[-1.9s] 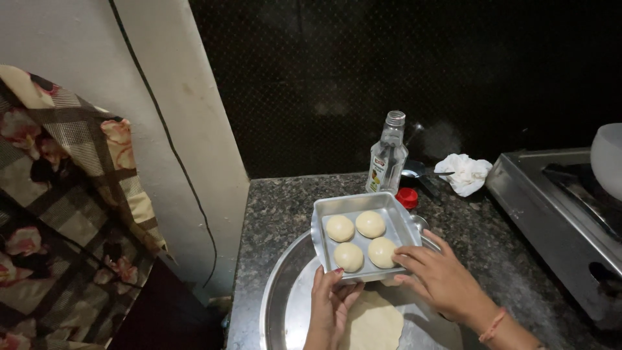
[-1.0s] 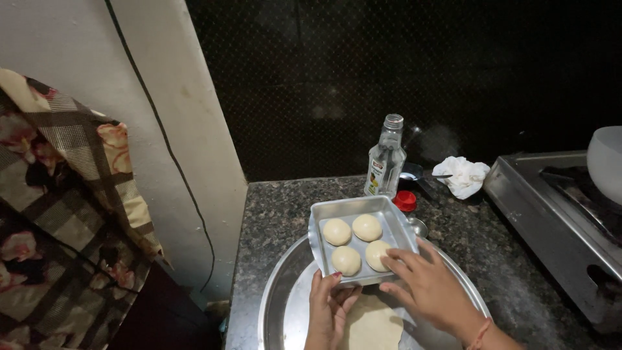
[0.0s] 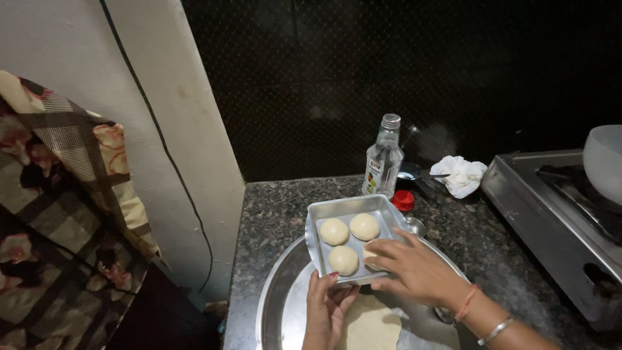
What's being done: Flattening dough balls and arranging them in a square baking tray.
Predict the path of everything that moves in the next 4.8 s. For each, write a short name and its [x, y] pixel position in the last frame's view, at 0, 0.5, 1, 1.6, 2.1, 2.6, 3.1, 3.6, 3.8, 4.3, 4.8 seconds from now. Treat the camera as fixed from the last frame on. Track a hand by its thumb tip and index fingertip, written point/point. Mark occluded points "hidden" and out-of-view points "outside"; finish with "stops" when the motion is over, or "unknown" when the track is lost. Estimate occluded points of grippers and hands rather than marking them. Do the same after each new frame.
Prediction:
right hand: [373, 285]/[369, 259] [385, 274]/[381, 250] [376, 269]/[379, 242] [371, 266]/[380, 244] [361, 265]/[372, 248] [371, 291]/[372, 261] [368, 263]/[374, 237] [365, 283]/[382, 264] [362, 286]/[378, 260] [413, 233]/[405, 223] [420, 211]/[421, 220]

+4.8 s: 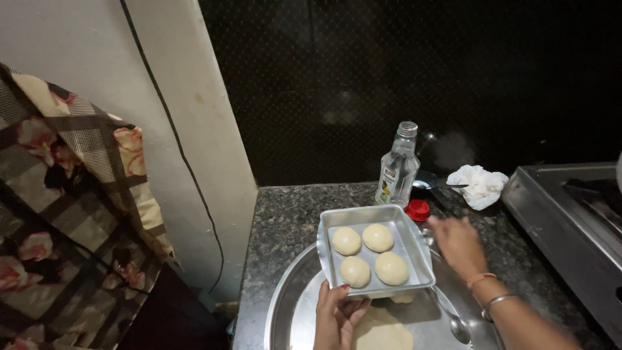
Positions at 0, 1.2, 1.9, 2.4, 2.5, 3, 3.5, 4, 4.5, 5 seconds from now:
right hand: [433, 221]/[433, 229] [356, 265]/[356, 239] [360, 277]/[355, 256] [343, 274]/[340, 250] [349, 276]/[343, 255] [349, 275]/[348, 254] [447, 231]/[442, 225] [435, 250]/[424, 242] [362, 279]/[348, 271] [369, 302]/[355, 288]

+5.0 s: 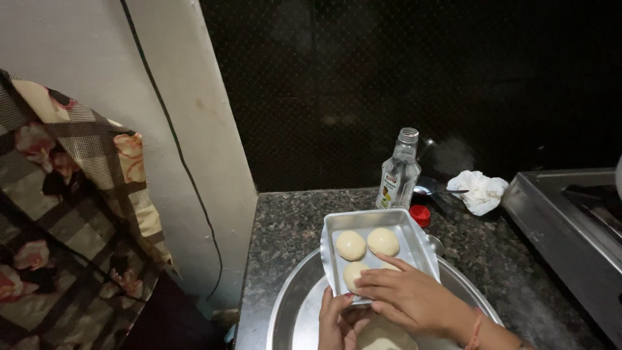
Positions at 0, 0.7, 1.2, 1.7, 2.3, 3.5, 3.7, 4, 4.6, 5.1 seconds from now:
right hand: [373, 306]/[358, 292] [364, 306]/[360, 277] [356, 299]/[355, 270] [361, 304]/[357, 279] [369, 291]/[362, 277] [435, 263]/[422, 248] [433, 262]/[423, 247] [428, 230]/[431, 220] [358, 298]/[343, 282] [370, 308]/[363, 286]

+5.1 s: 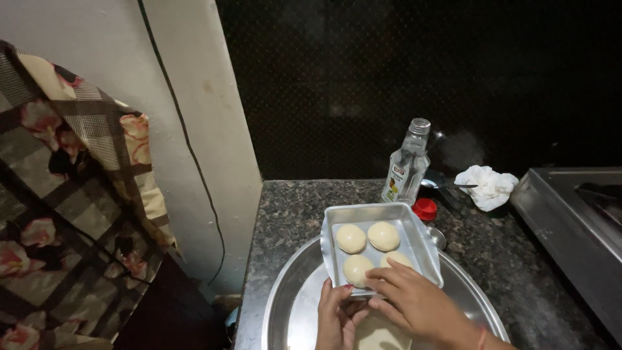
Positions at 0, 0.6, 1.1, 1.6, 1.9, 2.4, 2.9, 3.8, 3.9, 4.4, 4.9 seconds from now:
right hand: [373, 302]/[367, 280] [392, 315]/[378, 294] [361, 299]/[364, 266] [347, 317]/[353, 286] [371, 320]/[355, 284] [381, 308]/[363, 277] [388, 305]/[372, 274] [387, 271]/[385, 249] [430, 232]/[428, 224] [438, 270]/[425, 245] [444, 249]/[433, 230]

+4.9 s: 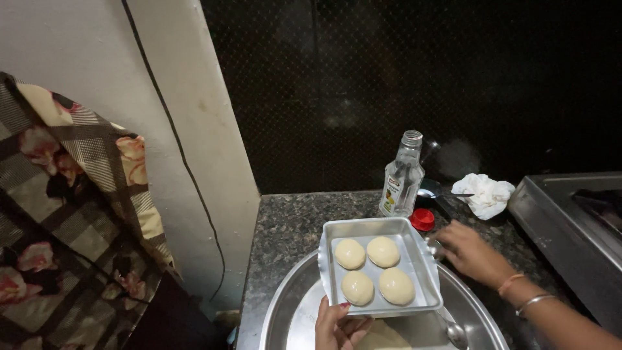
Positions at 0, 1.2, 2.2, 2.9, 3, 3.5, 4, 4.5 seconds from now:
right hand: [440, 255]/[428, 237] [363, 281]/[352, 264] [366, 317]/[352, 305] [365, 333]/[350, 311] [372, 336]/[358, 315] [360, 290]/[356, 267] [348, 315]/[354, 285] [348, 318]/[343, 305]

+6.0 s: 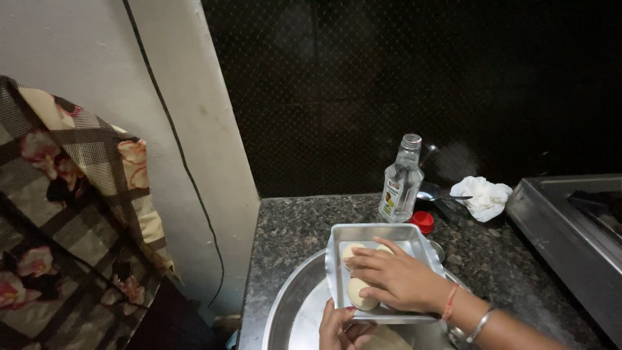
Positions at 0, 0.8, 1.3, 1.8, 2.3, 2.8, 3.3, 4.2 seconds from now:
square metal baking tray with dough balls: [386, 272] [383, 271] [383, 268] [391, 276] [391, 279] [389, 276] [392, 279] [366, 266]
left hand: [347, 309]/[351, 288] [347, 307]/[348, 288] [349, 303]/[348, 287] [349, 307]/[355, 290] [350, 316]/[352, 293] [343, 306]/[349, 294] [340, 303]/[352, 296] [327, 301]/[328, 283]
right hand: [362, 293]/[354, 274] [352, 271]/[348, 246] [405, 257]/[401, 243] [441, 261]/[430, 250] [439, 274]/[424, 263] [444, 233]/[432, 228] [393, 313]/[369, 303] [371, 321]/[361, 304]

